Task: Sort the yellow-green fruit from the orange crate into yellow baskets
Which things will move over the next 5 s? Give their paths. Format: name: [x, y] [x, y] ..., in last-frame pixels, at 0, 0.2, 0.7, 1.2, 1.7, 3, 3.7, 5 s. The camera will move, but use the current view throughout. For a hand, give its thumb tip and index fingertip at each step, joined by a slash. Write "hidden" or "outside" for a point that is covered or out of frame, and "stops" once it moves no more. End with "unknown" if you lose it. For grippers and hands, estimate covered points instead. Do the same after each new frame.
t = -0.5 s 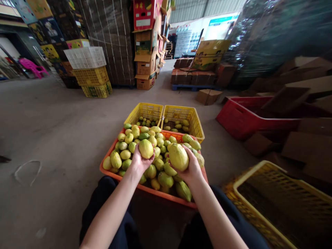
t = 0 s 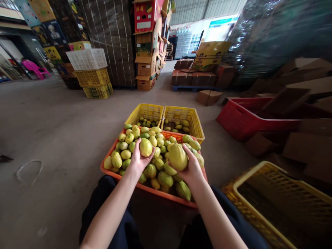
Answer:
large round yellow fruit: [178, 157] [178, 158] [178, 158] [178, 159] [179, 159] [176, 155] [175, 154] [171, 151]
left hand: [140, 138]/[144, 139] [141, 142]/[147, 140] [135, 141]/[140, 140] [140, 141]/[146, 140] [141, 142]/[148, 141] [144, 145]/[152, 144] [148, 142]/[149, 141] [147, 138]/[153, 137]
right hand: [179, 144]/[179, 145] [179, 149]/[177, 148] [178, 148]/[176, 148] [179, 148]/[179, 149] [181, 147]/[175, 149] [181, 151]/[169, 150] [176, 149]/[174, 148] [170, 150]/[176, 145]

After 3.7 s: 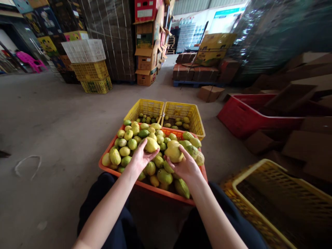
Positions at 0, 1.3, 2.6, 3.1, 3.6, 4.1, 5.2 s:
small yellow-green fruit: [150, 145] [151, 143] [149, 144] [145, 145] [146, 146] [145, 146] [144, 149]
left hand: [147, 139]/[149, 138] [146, 135]/[153, 134] [144, 135]/[149, 136] [140, 136]/[151, 137] [140, 139]/[150, 137] [139, 136]/[146, 137] [138, 140]/[144, 141]
right hand: [176, 146]/[174, 146] [171, 148]/[176, 143] [184, 141]/[179, 143] [179, 142]/[178, 143] stops

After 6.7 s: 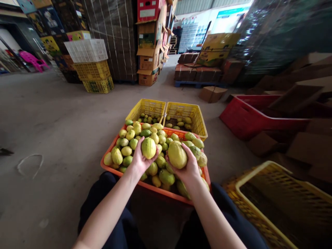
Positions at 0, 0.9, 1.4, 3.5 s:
large round yellow fruit: [177, 155] [181, 154] [183, 152] [172, 143]
left hand: [143, 137]/[151, 139] [144, 138]/[151, 137] [144, 134]/[149, 134] [145, 130]/[150, 131]
right hand: [179, 145]/[178, 145] [184, 145]/[179, 144] [189, 144]/[185, 144] [164, 148]/[174, 135]

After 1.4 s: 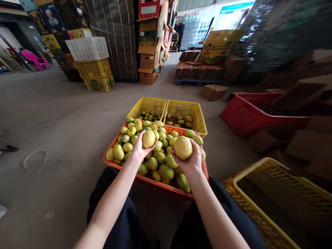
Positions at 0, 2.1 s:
large round yellow fruit: [183, 147] [172, 138]
right hand: [188, 140]/[184, 139] [164, 142]/[174, 131]

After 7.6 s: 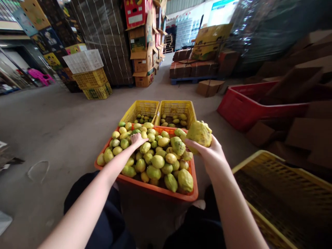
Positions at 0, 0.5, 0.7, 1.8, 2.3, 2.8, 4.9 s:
large bumpy yellow fruit: [199, 136] [168, 137] [158, 137] [142, 140] [145, 141] [147, 141] hidden
small yellow fruit: hidden [144, 132] [134, 142] [127, 141] [136, 139] [136, 140] [131, 141]
left hand: [153, 135]/[145, 137] [141, 128]/[145, 128] [132, 129]/[137, 133] [124, 132]/[131, 136] [135, 133]/[137, 135] [133, 133]/[138, 139] [134, 133]/[133, 133]

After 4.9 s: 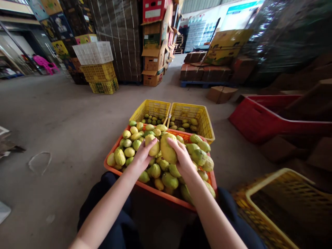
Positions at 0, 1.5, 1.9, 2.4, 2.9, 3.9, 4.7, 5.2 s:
large bumpy yellow fruit: hidden [172, 150] [185, 146] [183, 150] [186, 146] [183, 147] [183, 149] [182, 146]
small yellow fruit: [152, 145] [144, 143] [153, 138] [154, 139] [149, 138] [151, 140] [150, 140] [153, 140]
left hand: [156, 138]/[155, 137] [140, 133]/[142, 134] [148, 133]/[152, 131] [151, 132]/[156, 133] [148, 129]/[150, 130] [147, 134]/[152, 133] [146, 133]/[154, 133] [148, 135]/[157, 136]

